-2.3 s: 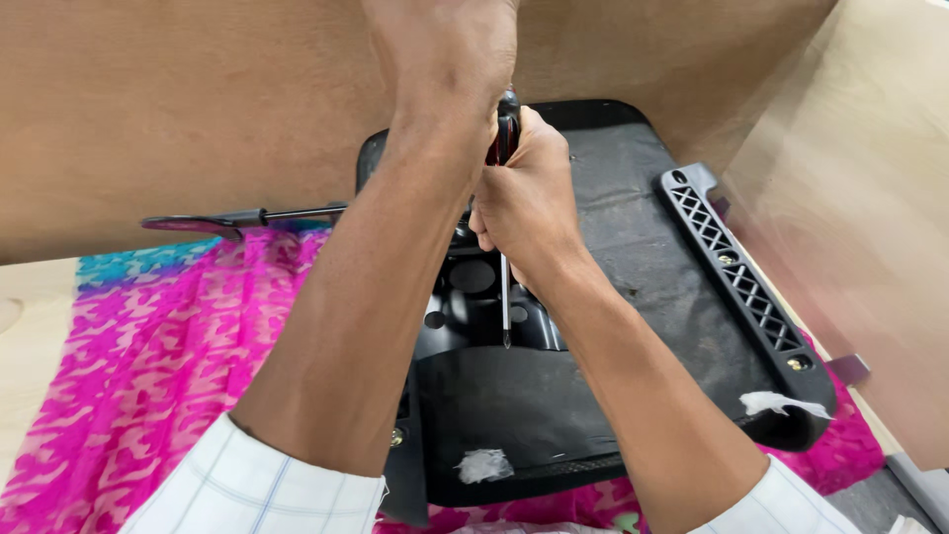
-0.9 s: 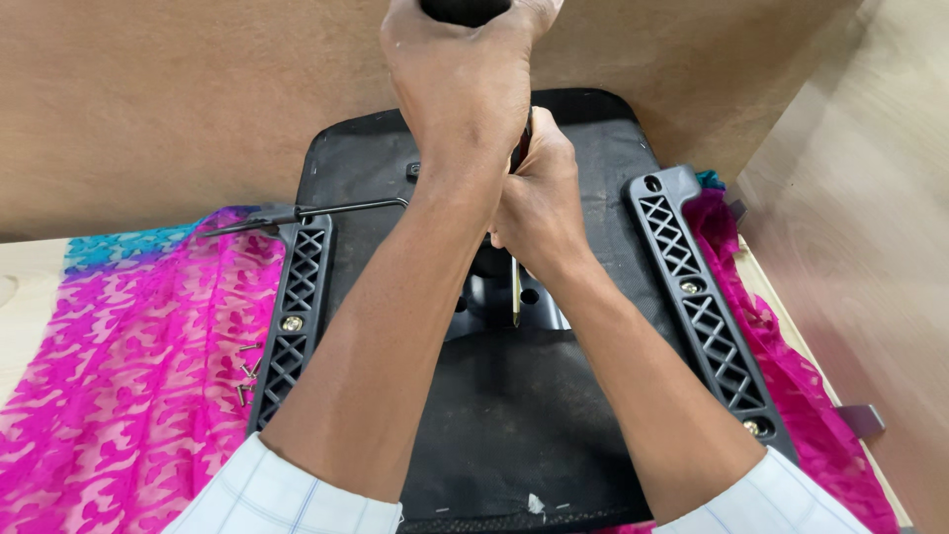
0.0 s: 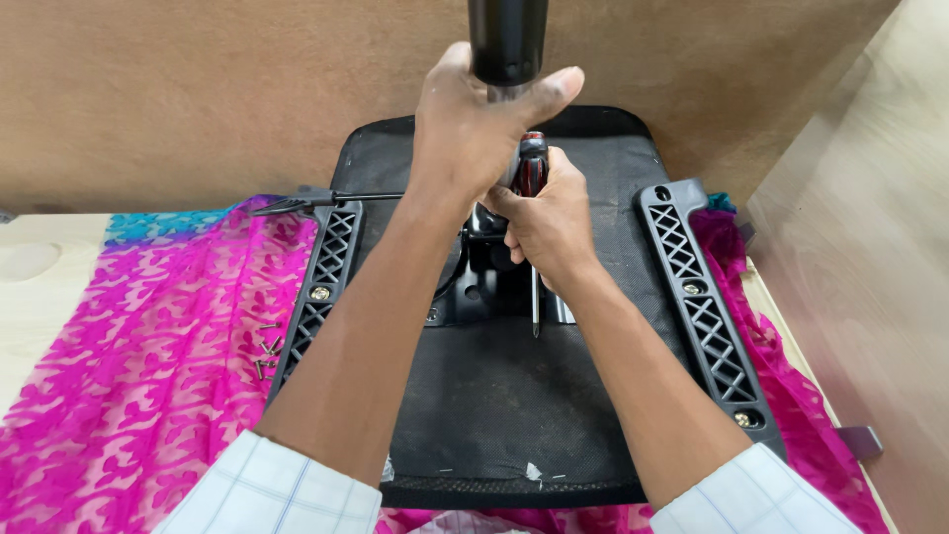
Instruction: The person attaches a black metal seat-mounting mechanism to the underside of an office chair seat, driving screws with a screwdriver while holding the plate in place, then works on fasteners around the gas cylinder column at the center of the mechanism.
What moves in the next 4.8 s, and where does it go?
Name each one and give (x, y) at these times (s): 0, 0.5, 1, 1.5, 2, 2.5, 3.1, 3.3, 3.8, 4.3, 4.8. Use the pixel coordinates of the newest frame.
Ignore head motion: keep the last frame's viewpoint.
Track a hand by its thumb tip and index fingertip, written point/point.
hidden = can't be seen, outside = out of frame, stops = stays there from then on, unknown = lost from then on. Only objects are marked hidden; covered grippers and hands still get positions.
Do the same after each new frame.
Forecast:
red and black screwdriver: (534, 220) (536, 231) (545, 237) (596, 290) (622, 304) (609, 294) (580, 275) (580, 269) (568, 266) (561, 258) (558, 255)
left hand: (569, 84)/(511, 83) (457, 216)/(423, 202) (451, 236)/(444, 242) (467, 253)/(452, 247) (457, 262)/(455, 253) (459, 263)/(456, 252) (460, 263)/(452, 265) (458, 263)/(451, 266) (456, 266)/(444, 273) (458, 265)/(445, 276) (468, 253)/(451, 260)
right hand: (478, 185)/(508, 178) (478, 204)/(505, 196) (497, 212)/(522, 198) (544, 275)/(559, 256) (580, 301)/(576, 276) (562, 289)/(569, 275) (546, 274)/(561, 256) (548, 270)/(561, 252) (544, 264)/(556, 246) (541, 255)/(551, 233) (536, 255)/(550, 233)

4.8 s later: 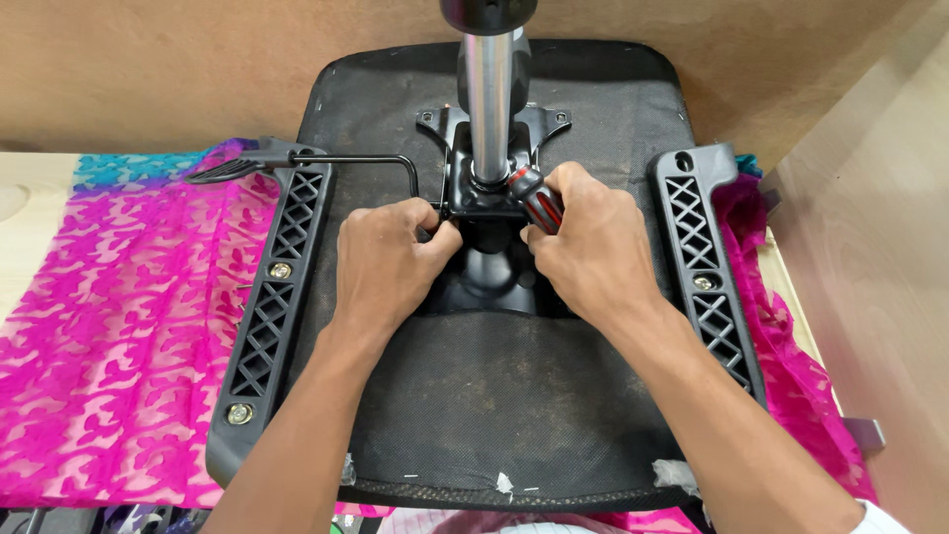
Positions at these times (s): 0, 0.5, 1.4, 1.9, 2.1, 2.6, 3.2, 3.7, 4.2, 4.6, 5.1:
red and black screwdriver: (558, 228) (555, 225) (638, 266) (625, 270) (621, 271) (619, 270) (613, 262) (611, 264) (612, 260) (584, 258) (557, 241)
black metal seat mechanism with gas cylinder: (489, 187) (492, 190) (489, 187) (491, 188) (490, 189) (493, 187) (495, 184) (501, 181) (493, 183) (477, 191) (468, 202)
left hand: (453, 224)/(435, 231) (452, 221)/(432, 237) (454, 219)/(433, 233) (428, 258)/(425, 249) (426, 263)/(421, 254) (431, 255)/(424, 246) (510, 55)/(429, 14) outside outside outside (553, 43)/(508, 74)
right hand: (533, 228)/(550, 202) (535, 227)/(545, 202) (572, 243)/(593, 242) (565, 274)/(571, 258) (562, 273)/(573, 259) (563, 265)/(578, 255) (549, 252)/(585, 257) (546, 253)/(580, 257) (548, 250)/(581, 254) (534, 257)/(577, 250) (508, 238)/(532, 196)

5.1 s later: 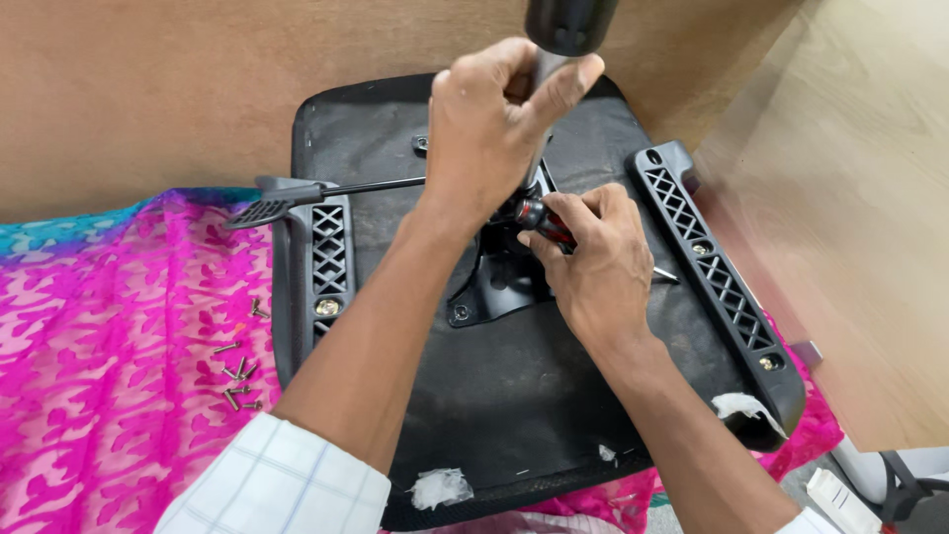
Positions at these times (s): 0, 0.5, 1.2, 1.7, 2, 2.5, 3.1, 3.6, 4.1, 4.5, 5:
red and black screwdriver: (575, 237) (577, 245) (421, 309) (415, 304) (421, 305) (417, 308) (422, 318) (423, 333) (476, 307) (583, 242) (589, 240)
small silver screw: hidden hidden hidden hidden hidden hidden (228, 343) (231, 294) (306, 286) (429, 309) (452, 305)
left hand: (596, 64)/(541, 92) (366, 258)/(344, 245) (268, 367)/(234, 369) (238, 396)/(198, 386) (212, 397)/(200, 388) (222, 356)/(233, 334) (229, 354)/(221, 344) (240, 292)/(239, 296) (323, 291)/(314, 270) (432, 313)/(424, 298) (454, 310)/(458, 303)
right hand: (527, 240)/(548, 200) (525, 237)/(543, 202) (366, 318)/(368, 275) (356, 311)/(362, 269) (361, 311)/(369, 268) (360, 315)/(365, 274) (374, 334)/(373, 295) (376, 349)/(371, 305) (435, 326)/(436, 272) (588, 207)/(592, 187) (594, 205)/(619, 179)

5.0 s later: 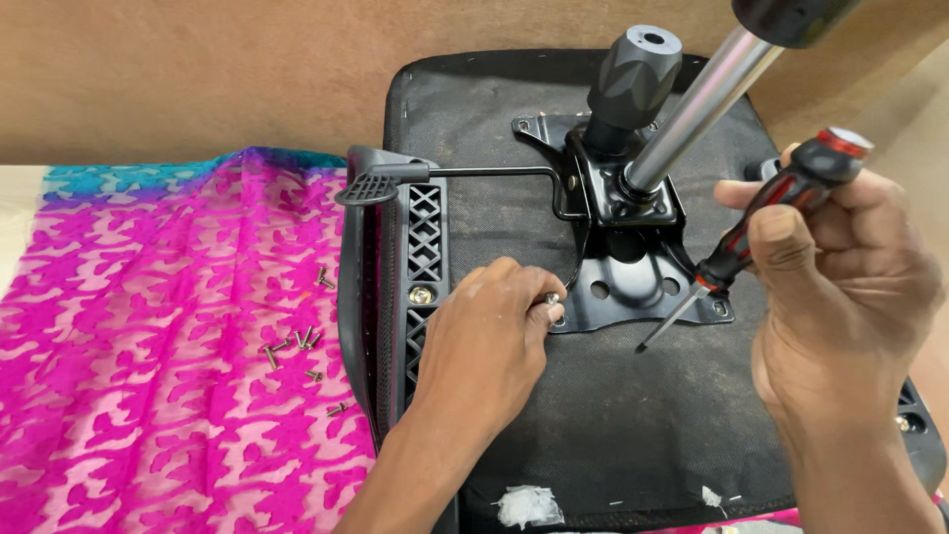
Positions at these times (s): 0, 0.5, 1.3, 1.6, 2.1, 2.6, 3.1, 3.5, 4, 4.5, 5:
red and black screwdriver: (741, 245) (716, 219) (678, 218) (658, 209) (649, 215) (633, 220) (648, 209) (650, 223) (623, 209) (610, 206) (634, 222)
small silver screw: (552, 300) (564, 309) (564, 308) (576, 302) (576, 301) (574, 303) (567, 308) stops
left hand: (555, 305)/(556, 299) (566, 316)/(565, 302) (580, 323)/(568, 302) (591, 316)/(576, 303) (586, 319)/(575, 301) (584, 319)/(572, 302) (587, 327)/(568, 307) (584, 324)/(562, 307) (579, 322)/(567, 313) stops
right hand: (761, 206)/(786, 179) (750, 197)/(864, 113) (650, 215)/(812, 120) (646, 197)/(714, 83) (617, 220)/(653, 108) (574, 234)/(630, 107) (592, 184)/(643, 100) (633, 187)/(669, 88) (645, 192)/(638, 73) (624, 169)/(636, 65) (625, 189)/(650, 86)

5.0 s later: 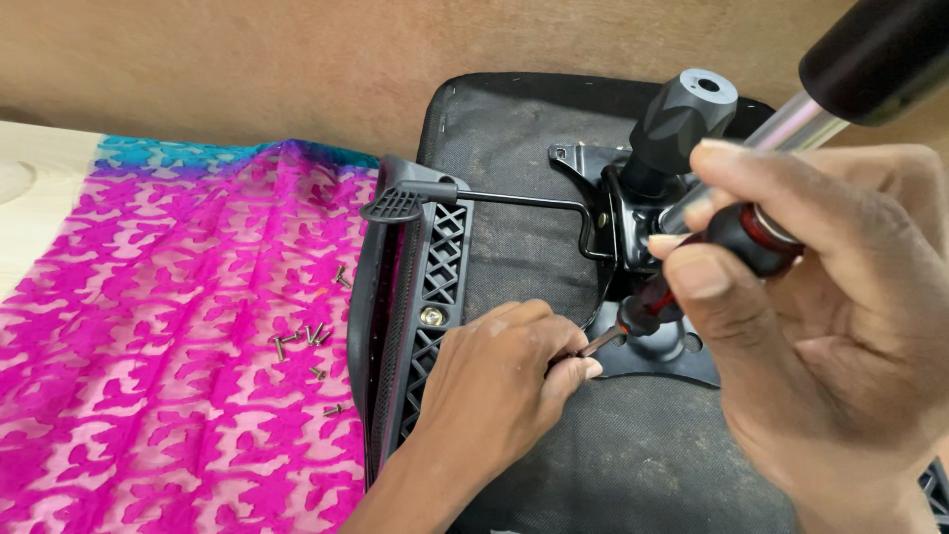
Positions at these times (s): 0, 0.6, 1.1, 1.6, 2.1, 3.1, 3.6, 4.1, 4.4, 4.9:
red and black screwdriver: (670, 289) (673, 274) (670, 287) (667, 285) (660, 285) (683, 280) (692, 296) (679, 302) (669, 292) (705, 288)
right hand: (666, 252)/(712, 147) (653, 228)/(708, 138) (628, 272)/(717, 163) (638, 271)/(708, 177) (675, 294)/(700, 172) (718, 258)/(751, 142) (723, 241)/(771, 148) (666, 278)/(735, 197) (733, 281)/(740, 191) (742, 261)/(765, 163)

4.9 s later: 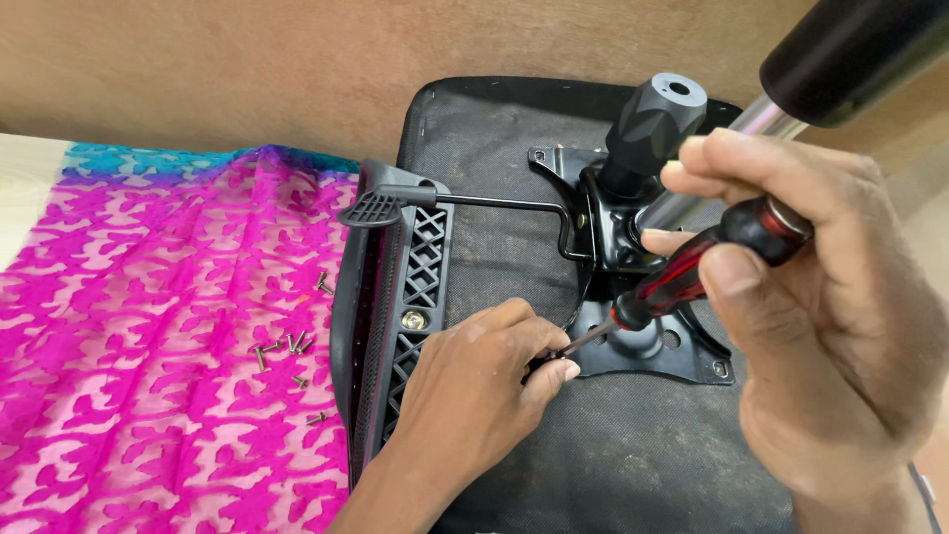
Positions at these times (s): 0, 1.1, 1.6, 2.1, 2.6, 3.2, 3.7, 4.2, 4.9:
red and black screwdriver: (673, 282) (656, 285) (643, 283) (644, 270) (637, 271) (655, 273) (659, 284) (664, 291) (652, 311)
left hand: (574, 371)/(559, 353) (576, 373)/(564, 356) (578, 373)/(558, 359) (579, 377)/(545, 354) (582, 380)/(556, 349) (495, 307)/(473, 267) stops
right hand: (706, 255)/(726, 160) (627, 258)/(667, 159) (608, 269)/(650, 167) (641, 270)/(682, 150) (631, 267)/(665, 139) (647, 262)/(681, 149) (639, 282)/(684, 170) (643, 276)/(692, 175) (611, 313)/(660, 194)

